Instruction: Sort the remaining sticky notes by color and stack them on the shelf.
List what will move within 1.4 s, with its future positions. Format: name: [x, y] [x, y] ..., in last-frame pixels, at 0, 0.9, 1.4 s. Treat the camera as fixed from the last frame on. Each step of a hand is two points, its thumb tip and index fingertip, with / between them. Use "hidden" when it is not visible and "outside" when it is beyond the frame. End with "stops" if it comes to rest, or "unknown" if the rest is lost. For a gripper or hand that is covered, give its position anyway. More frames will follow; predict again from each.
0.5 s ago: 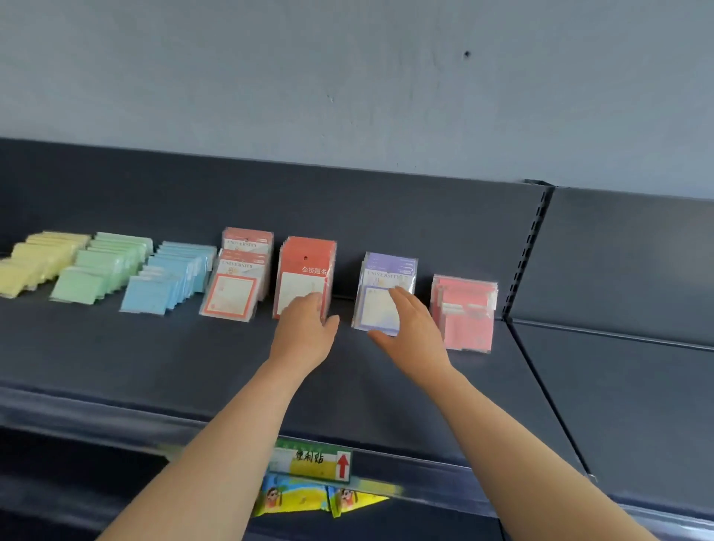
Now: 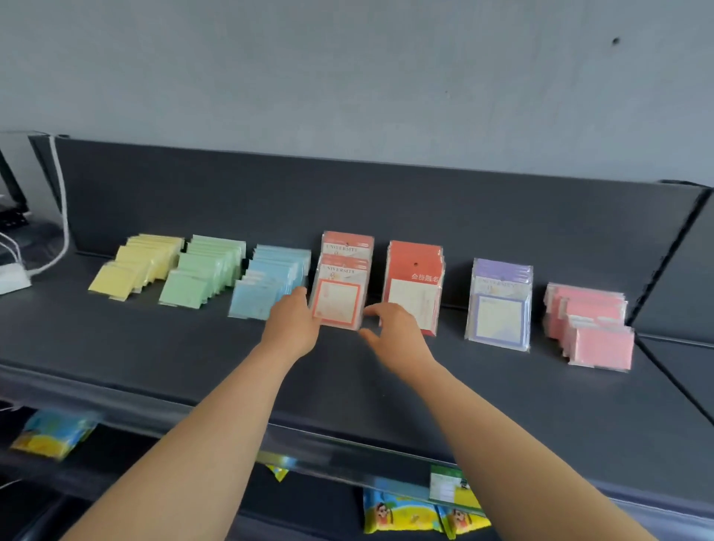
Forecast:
left hand: [317, 312]/[308, 301] [316, 296]/[314, 290] [323, 300]/[314, 288]
right hand: [363, 328]/[364, 308] [352, 307]/[354, 295] [346, 309]/[350, 302]

